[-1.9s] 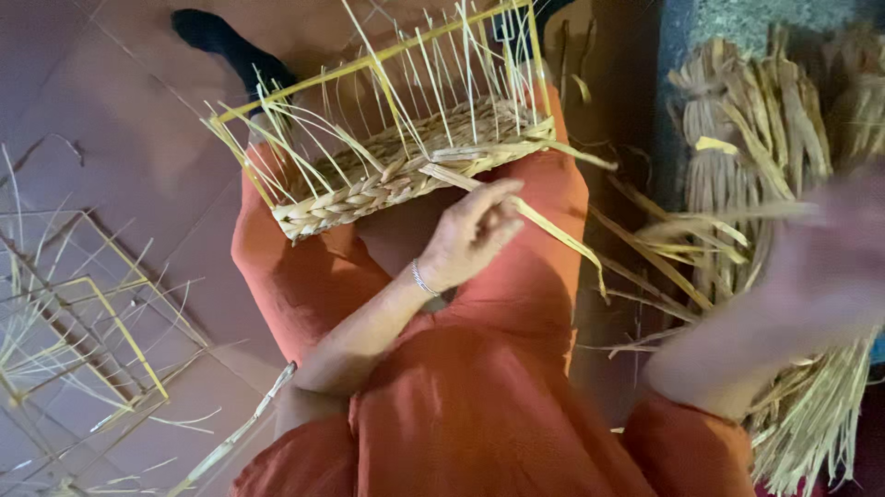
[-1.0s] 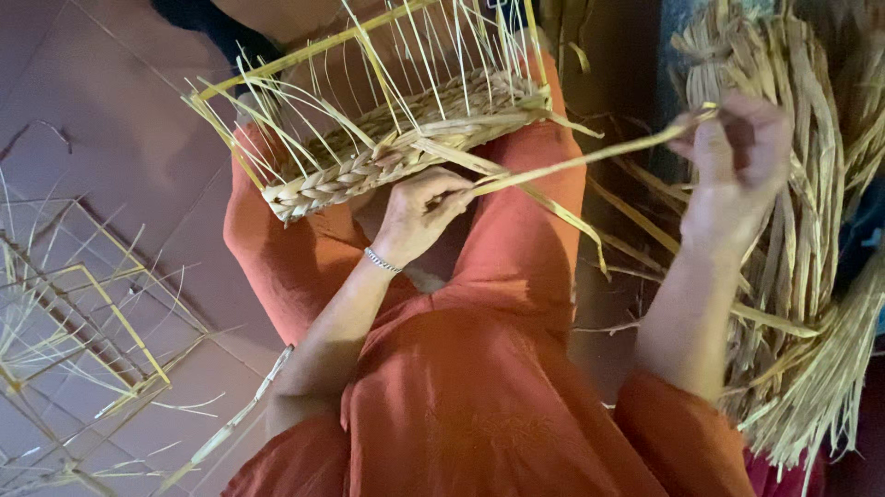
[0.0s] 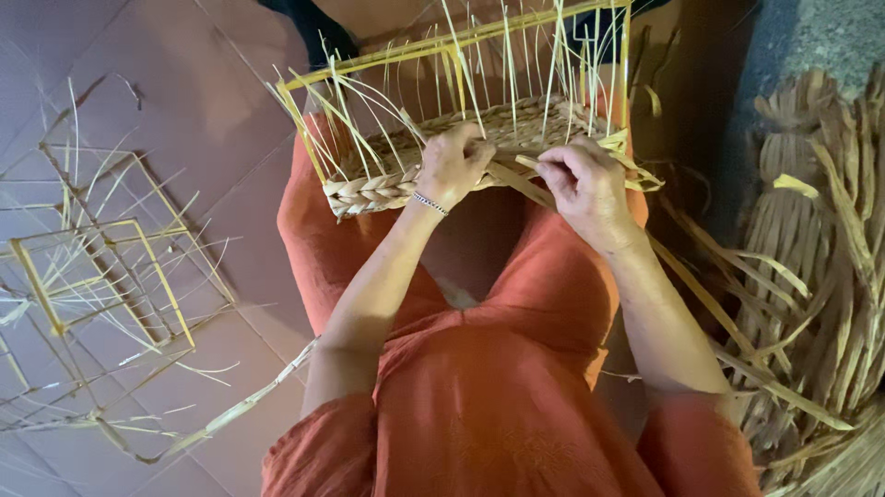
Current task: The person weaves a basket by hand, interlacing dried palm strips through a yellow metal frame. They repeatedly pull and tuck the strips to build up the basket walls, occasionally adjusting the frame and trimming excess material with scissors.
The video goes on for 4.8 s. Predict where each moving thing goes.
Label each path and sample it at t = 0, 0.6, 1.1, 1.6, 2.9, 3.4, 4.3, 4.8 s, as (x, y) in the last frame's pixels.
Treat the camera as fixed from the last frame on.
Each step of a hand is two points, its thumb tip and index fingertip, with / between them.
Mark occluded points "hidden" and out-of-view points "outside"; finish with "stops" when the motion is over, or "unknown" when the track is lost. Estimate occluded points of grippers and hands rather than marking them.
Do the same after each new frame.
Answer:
dried palm strip: (574, 157) (591, 159) (599, 151) hidden hidden hidden hidden hidden
left hand: (489, 146)/(481, 138) (482, 185)/(483, 183) (481, 148)/(476, 100) (492, 159)/(513, 141) (519, 134)/(513, 133) (522, 134)/(524, 124) (522, 155)/(535, 138) (545, 165)/(548, 143)
right hand: (542, 164)/(548, 160) (503, 167)/(515, 162) (522, 192)/(544, 176) (570, 146)/(585, 151) (543, 165)/(566, 164) (564, 183)/(575, 167) (555, 164)/(549, 156) (599, 149)/(597, 147)

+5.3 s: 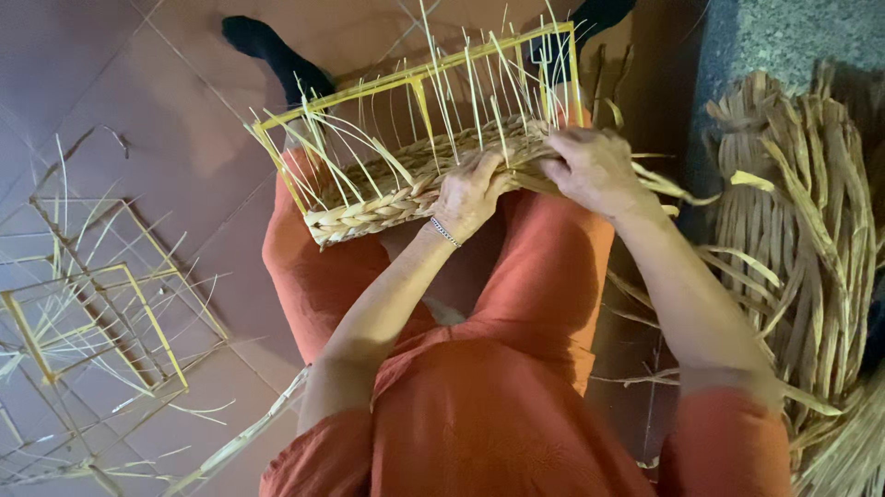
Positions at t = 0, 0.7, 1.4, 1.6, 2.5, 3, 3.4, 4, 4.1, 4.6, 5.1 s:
left hand: (510, 177)/(507, 151) (490, 156)/(481, 138) (517, 163)/(508, 160) (505, 191)/(502, 189) (512, 167)/(508, 160) (508, 156)/(499, 128) (505, 154)/(514, 147) (534, 188)/(529, 160) (539, 174)/(529, 157) (529, 165)/(524, 161) (523, 141)/(507, 91)
right hand: (544, 165)/(548, 149) (526, 156)/(534, 145) (537, 162)/(547, 151) (531, 167)/(542, 156) (524, 158)/(542, 152) (544, 168)/(558, 155) (564, 199)/(573, 187) (567, 142)/(580, 141) (573, 148)/(585, 142) (530, 146)/(558, 121) (566, 157)/(579, 145)

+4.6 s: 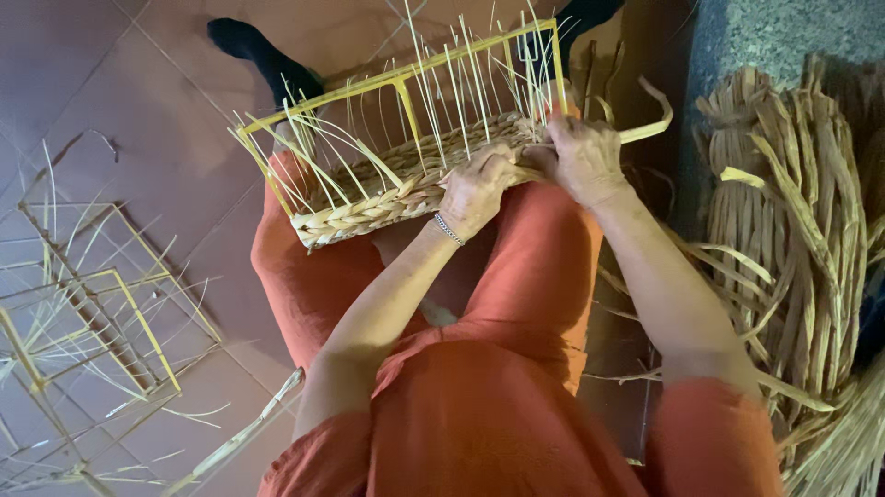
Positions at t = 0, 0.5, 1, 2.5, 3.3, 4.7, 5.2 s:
left hand: (519, 164)/(514, 160) (513, 140)/(496, 90) (513, 156)/(522, 143) (532, 154)/(529, 145) (528, 137)/(505, 88) (550, 136)/(550, 126) (548, 138)/(541, 134)
right hand: (521, 145)/(548, 120) (556, 156)/(569, 143) (564, 179)/(567, 151) (539, 142)/(552, 125) (584, 150)/(596, 143) (594, 127)/(608, 119) (545, 136)/(569, 134)

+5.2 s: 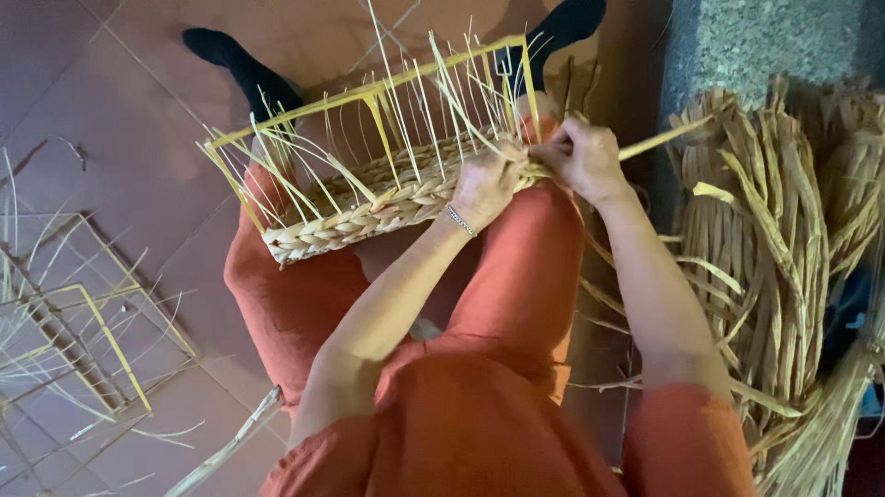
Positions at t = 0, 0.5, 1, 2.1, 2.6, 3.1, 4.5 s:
woven basket with yellow metal frame: (387, 155) (399, 154) (384, 153) (355, 169) (353, 167) (352, 167) (424, 131)
left hand: (529, 149)/(521, 146) (253, 224)/(237, 216) (253, 189)/(237, 176) (478, 200)/(456, 142) (490, 228)/(491, 216) (471, 197)/(451, 180) (426, 161)/(421, 162)
right hand: (525, 147)/(549, 146) (546, 140)/(550, 141) (556, 173)/(558, 170) (514, 277)/(519, 242) (550, 209)/(538, 209) (502, 190)/(494, 177) (534, 187)/(529, 183)

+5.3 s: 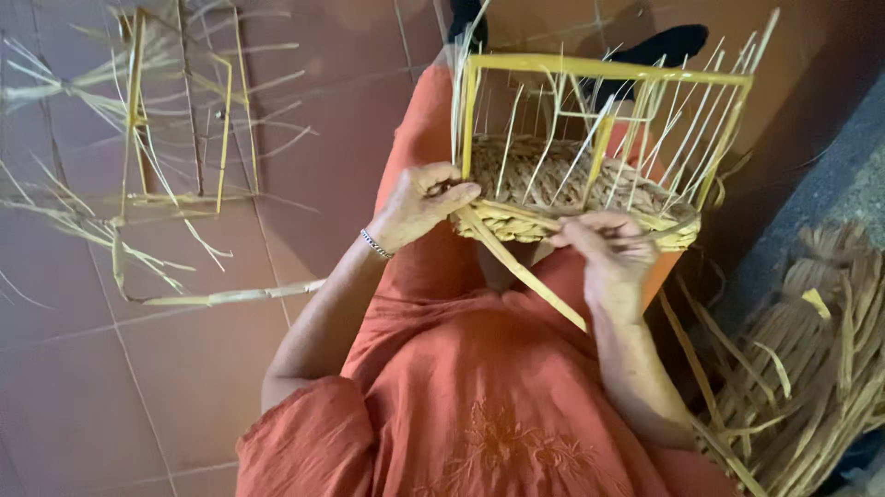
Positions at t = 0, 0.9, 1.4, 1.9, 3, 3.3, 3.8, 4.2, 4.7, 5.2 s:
woven basket with yellow metal frame: (581, 159) (515, 166) (529, 162) (589, 165) (609, 167) (618, 168) (611, 165) (603, 162) stops
dried palm strip: hidden hidden (663, 266) (691, 218) (618, 233) (617, 232) hidden hidden hidden hidden
left hand: (475, 192)/(468, 194) (404, 184)/(405, 185) (400, 180)/(412, 173) (462, 193)/(474, 180) (495, 207)/(498, 202) (491, 209)/(514, 189) (505, 207)/(501, 161) (513, 192)/(526, 151) (510, 232)/(495, 217) (506, 210)/(505, 194)
right hand: (576, 230)/(584, 224) (646, 302)/(654, 289) (671, 275)/(669, 269) (718, 238)/(716, 236) (536, 232)/(543, 221) (542, 269)/(549, 252) (568, 222)/(571, 219) (588, 219)/(590, 212) (558, 184)/(570, 188) (566, 216)/(578, 214)

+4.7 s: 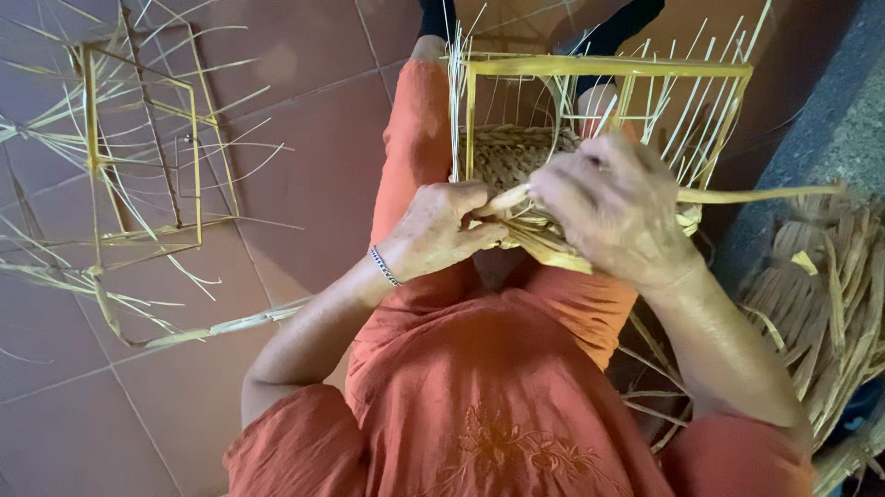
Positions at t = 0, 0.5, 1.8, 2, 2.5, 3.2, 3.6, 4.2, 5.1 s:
left hand: (503, 232)/(486, 218) (496, 211)/(494, 195) (508, 200)/(516, 187) (517, 189)/(527, 187) (502, 204)/(525, 200) (517, 207)/(522, 200) (517, 223)/(512, 210) (524, 212)/(537, 189) (499, 195)/(493, 196)
right hand: (547, 181)/(559, 184) (557, 209)/(569, 205) (563, 252)/(573, 231) (557, 246)/(567, 225) (565, 214)/(584, 205) (542, 209)/(554, 189) (557, 181)/(580, 183) (559, 207)/(578, 203) (568, 209)/(594, 211)

